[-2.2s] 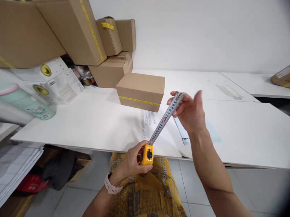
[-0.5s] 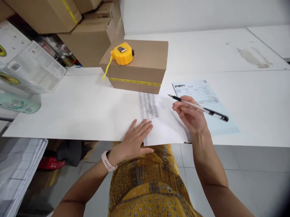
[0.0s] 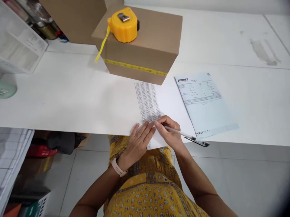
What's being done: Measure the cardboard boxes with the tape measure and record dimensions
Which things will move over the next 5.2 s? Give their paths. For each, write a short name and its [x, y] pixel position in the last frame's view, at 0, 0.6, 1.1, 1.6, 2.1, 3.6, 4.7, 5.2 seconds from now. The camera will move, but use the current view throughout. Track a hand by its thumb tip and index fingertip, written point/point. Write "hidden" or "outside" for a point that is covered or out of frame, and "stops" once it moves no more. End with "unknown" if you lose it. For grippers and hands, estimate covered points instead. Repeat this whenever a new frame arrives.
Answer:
black and clear pen: [183, 134] [172, 129] [176, 124] [174, 126] [174, 125] [176, 124] stops

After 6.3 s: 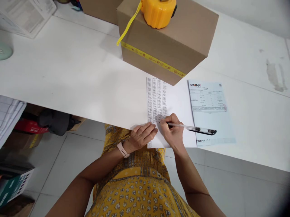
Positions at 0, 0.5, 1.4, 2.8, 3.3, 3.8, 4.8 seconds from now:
yellow tape measure: [159, 12] [159, 12] [159, 12] [159, 12] [159, 12] [180, 59] outside
cardboard box with yellow tape stripe: [165, 38] [165, 38] [191, 52] [186, 60] [202, 66] [213, 83] [213, 83]
black and clear pen: [188, 127] [191, 120] [184, 118] stops
light blue PONY booklet: [212, 112] [212, 112] [212, 112] [233, 133] [226, 141] stops
left hand: [153, 133]/[157, 130] [148, 136]/[158, 131] [146, 57]/[145, 40] [130, 51]/[139, 49] [158, 35]/[155, 25] [233, 44]/[216, 17] unknown
right hand: [161, 120]/[166, 125] [192, 110]/[185, 106] [235, 62]/[211, 56] [241, 80]/[204, 76] [238, 79]/[208, 86] [266, 82]/[233, 89] unknown

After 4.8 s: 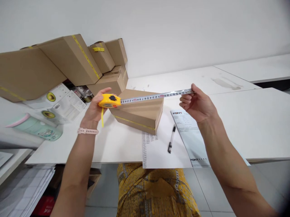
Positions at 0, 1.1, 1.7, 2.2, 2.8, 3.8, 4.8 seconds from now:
yellow tape measure: [110, 101] [116, 107] [118, 107] [117, 115] [170, 143] [155, 152] [143, 137]
cardboard box with yellow tape stripe: [138, 111] [138, 111] [138, 111] [138, 111] [138, 111] [138, 111] [152, 100]
left hand: [105, 97]/[110, 90] [115, 100]/[120, 100] [116, 100]/[123, 102] [115, 104]/[123, 100] [169, 138]/[173, 135] [157, 156]/[155, 135] [146, 137]/[143, 122]
right hand: [187, 81]/[190, 96] [180, 93]/[182, 102] [176, 96]/[184, 103] [179, 88]/[183, 95] [152, 88]/[157, 92] [170, 69]/[166, 79] [167, 77]/[167, 84]

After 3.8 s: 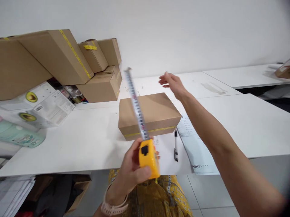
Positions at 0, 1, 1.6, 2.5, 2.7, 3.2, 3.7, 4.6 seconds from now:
yellow tape measure: [148, 159] [136, 143] [167, 153] [169, 155] [168, 157] [153, 164] [153, 165] [154, 169]
cardboard box with yellow tape stripe: [149, 115] [146, 102] [146, 104] [147, 105] [147, 105] [150, 109] [142, 109] [149, 104]
left hand: [151, 164]/[148, 140] [139, 144]/[136, 126] [172, 156]/[168, 141] [176, 159]/[169, 142] [176, 168]/[167, 145] [160, 174]/[153, 151] [159, 177]/[154, 154] [160, 185]/[148, 147]
right hand: [163, 73]/[160, 82] [161, 81]/[160, 87] [161, 83]/[153, 82] [159, 85]/[151, 84] [161, 86]/[153, 85] [159, 93]/[159, 88] [153, 116]/[154, 111] [161, 145]/[157, 139]

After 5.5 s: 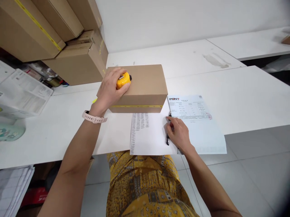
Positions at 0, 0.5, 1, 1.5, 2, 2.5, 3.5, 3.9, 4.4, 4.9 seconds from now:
yellow tape measure: [123, 80] [130, 76] stops
black and clear pen: [169, 128] [179, 122] [184, 119] [220, 111] [160, 124] [164, 119] [168, 120] stops
white sheet with columns of numbers: [151, 130] [151, 130] [155, 125] [158, 123] [155, 124] stops
light blue PONY booklet: [196, 122] [196, 122] [195, 121] [190, 110] stops
left hand: [129, 85]/[126, 72] [145, 97]/[137, 74] [150, 154]/[160, 138] [157, 144]/[165, 133] [154, 144]/[154, 133] [147, 143]/[151, 134] [152, 143]/[153, 133] stops
right hand: [169, 124]/[166, 119] [177, 120]/[171, 117] [182, 115]/[177, 113] [206, 108]/[207, 99] [150, 118]/[147, 117] [145, 121]/[148, 120] [149, 123]/[153, 125] stops

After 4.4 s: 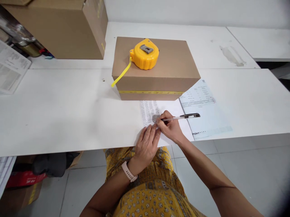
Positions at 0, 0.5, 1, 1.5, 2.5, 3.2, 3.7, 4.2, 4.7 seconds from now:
black and clear pen: [178, 118] [178, 118] [179, 117] [180, 117] [180, 116] [180, 115] [181, 115] [180, 115] [199, 119]
right hand: [157, 119]/[162, 122] [157, 118]/[162, 122] [158, 118]/[163, 121] [158, 118]/[163, 121] [158, 117]/[164, 120] [158, 118]/[164, 121] [159, 118]/[164, 120] [159, 118]/[165, 120] [176, 110]/[177, 113]

